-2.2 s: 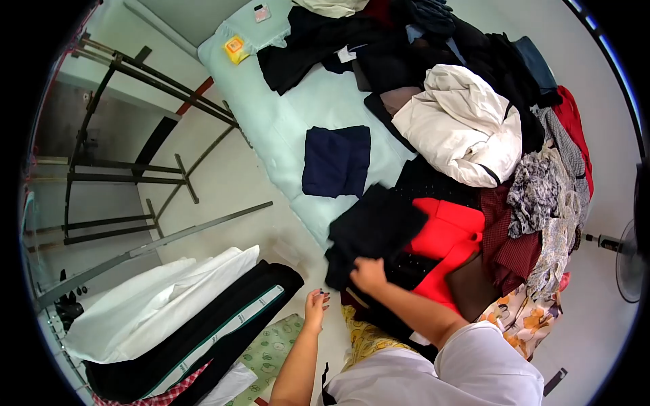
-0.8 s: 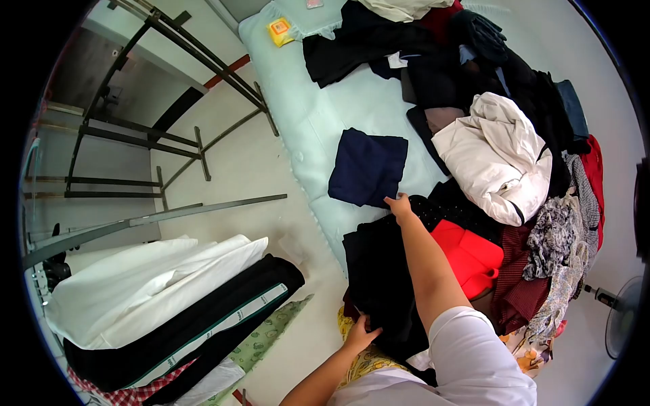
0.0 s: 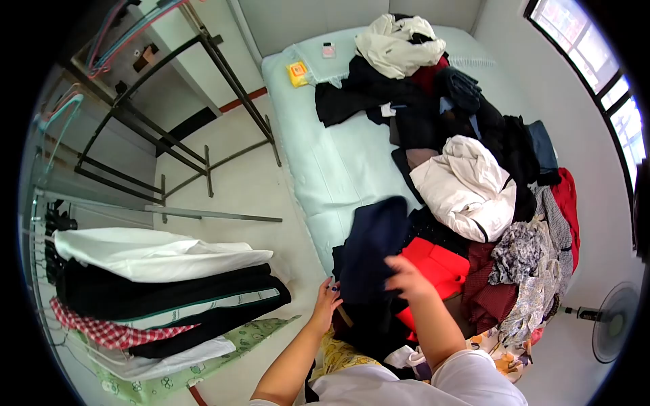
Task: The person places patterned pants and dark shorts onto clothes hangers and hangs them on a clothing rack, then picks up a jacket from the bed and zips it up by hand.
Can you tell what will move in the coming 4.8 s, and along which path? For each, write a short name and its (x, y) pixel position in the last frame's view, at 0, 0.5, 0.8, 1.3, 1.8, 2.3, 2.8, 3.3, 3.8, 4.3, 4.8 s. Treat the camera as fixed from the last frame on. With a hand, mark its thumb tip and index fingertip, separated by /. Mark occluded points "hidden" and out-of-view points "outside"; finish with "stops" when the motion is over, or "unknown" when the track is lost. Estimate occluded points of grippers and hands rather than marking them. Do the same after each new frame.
navy blue shorts: (373, 247) (287, 384) outside outside outside outside outside outside outside outside outside
left hand: (332, 288)/(330, 279) (287, 349)/(286, 334) (260, 394)/(259, 388) outside outside outside outside outside outside outside outside
right hand: (388, 285)/(372, 269) outside outside outside outside outside outside outside outside outside outside

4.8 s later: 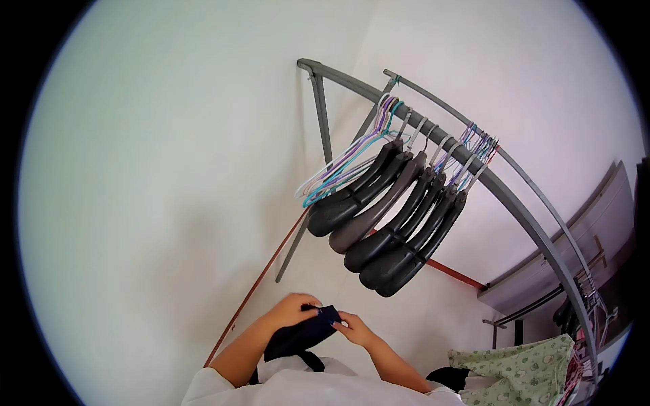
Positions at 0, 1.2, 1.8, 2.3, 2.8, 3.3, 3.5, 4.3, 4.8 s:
navy blue shorts: (305, 331) (347, 340) (344, 333) (356, 324) (405, 352) outside outside outside outside
white wire hanger: (335, 162) (338, 134) (258, 167) (267, 297) (405, 325) (481, 390) outside outside outside
left hand: (316, 309)/(318, 303) (304, 163)/(306, 169) (229, 213)/(231, 223) (241, 315)/(236, 323) (363, 332)/(354, 334) (448, 384)/(440, 385) (460, 392)/(453, 393) outside outside
right hand: (332, 325)/(331, 322) (371, 334)/(367, 332) (367, 329)/(364, 328) (374, 321)/(372, 322) (428, 358)/(426, 354) outside outside outside outside

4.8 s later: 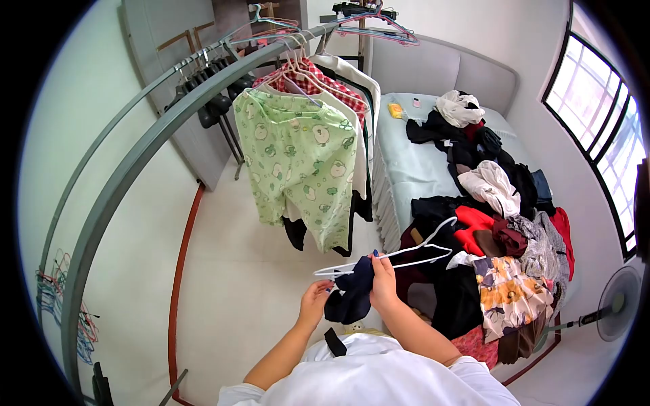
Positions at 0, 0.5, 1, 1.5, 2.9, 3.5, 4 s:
navy blue shorts: (351, 292) (358, 288) (360, 293) (366, 292) (354, 291) (332, 290) (342, 284)
white wire hanger: (391, 257) (382, 256) (384, 260) (398, 261) (408, 257) (397, 263) (406, 260)
left hand: (328, 290)/(330, 281) (350, 286)/(352, 273) (346, 289)/(347, 280) (344, 288)/(342, 285) (305, 308)/(299, 302) (284, 275)/(280, 273) (308, 284)/(299, 283)
right hand: (374, 256)/(368, 259) (379, 253)/(374, 256) (382, 258)/(376, 260) (395, 261)/(388, 264) (421, 252)/(417, 261) (408, 258)/(402, 262) (405, 253)/(397, 254)

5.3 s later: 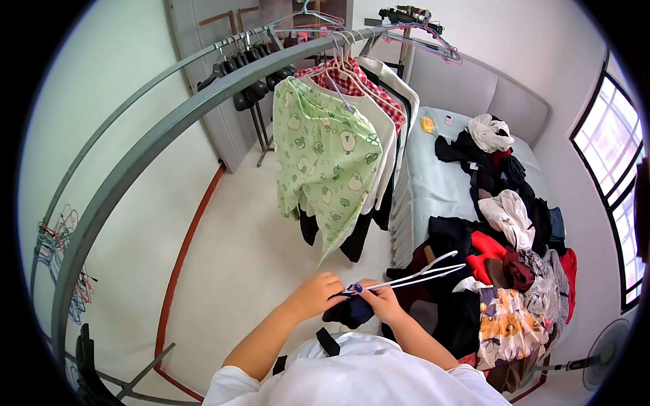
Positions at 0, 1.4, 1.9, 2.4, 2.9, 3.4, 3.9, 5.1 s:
navy blue shorts: (350, 310) (399, 316) (459, 295) (460, 295) (449, 280) (340, 309) outside outside
white wire hanger: (406, 279) (442, 300) (491, 274) (493, 260) (489, 255) stops
left hand: (345, 301)/(341, 294) (381, 300)/(381, 294) (434, 273)/(431, 269) (444, 269)/(443, 265) (415, 254)/(412, 254) (270, 330)/(271, 334) outside unknown
right hand: (359, 289)/(351, 292) (442, 294)/(436, 297) (514, 282)/(510, 282) (499, 283)/(499, 282) (471, 281)/(472, 272) (382, 270)/(379, 268) (217, 379)/(215, 378) (196, 402)/(197, 401)

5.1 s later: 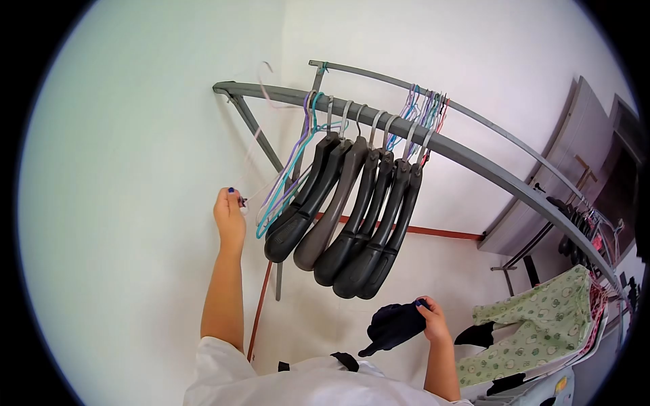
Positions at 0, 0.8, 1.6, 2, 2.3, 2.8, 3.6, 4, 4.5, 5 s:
navy blue shorts: (394, 325) (382, 335) (498, 366) (519, 388) (512, 405) (501, 403) outside outside (499, 399) (502, 395)
pink wire hanger: (258, 147) (171, 289) (477, 357) (497, 356) (508, 363) (530, 362) (544, 363) (545, 391) (546, 381) (538, 381)
left hand: (232, 191)/(239, 199) (159, 351)/(172, 364) (430, 339)/(418, 352) (469, 324)/(460, 334) (487, 325)/(479, 331) (470, 342)/(468, 346) (443, 403)/(452, 403) (468, 365)/(472, 366) (490, 349)/(490, 350) (495, 342)/(493, 345)
right hand: (417, 304)/(415, 304) (402, 317)/(398, 315) (523, 362)/(518, 348) (528, 390)/(523, 388) (527, 399)/(521, 400) outside outside outside outside outside

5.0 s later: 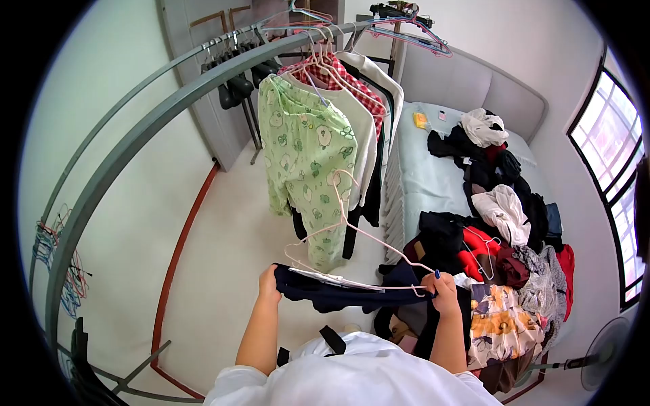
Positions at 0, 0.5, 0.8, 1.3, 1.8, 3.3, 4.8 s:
navy blue shorts: (350, 292) (341, 294) (337, 296) (345, 297) (344, 308) (326, 321) (339, 297)
pink wire hanger: (353, 256) (341, 270) (333, 272) (336, 268) (339, 276) (326, 261) (345, 285)
left hand: (276, 264)/(280, 264) (273, 268)/(270, 270) (285, 268)/(281, 269) (290, 257)/(288, 265) (296, 276)/(297, 280) (279, 282)/(278, 293) (311, 291)/(304, 294)
right hand: (436, 274)/(432, 293) (414, 284)/(421, 298) (400, 290)/(404, 304) (405, 289)/(406, 303) (409, 281)/(409, 290) (379, 327)/(382, 325) (398, 273)/(400, 273)

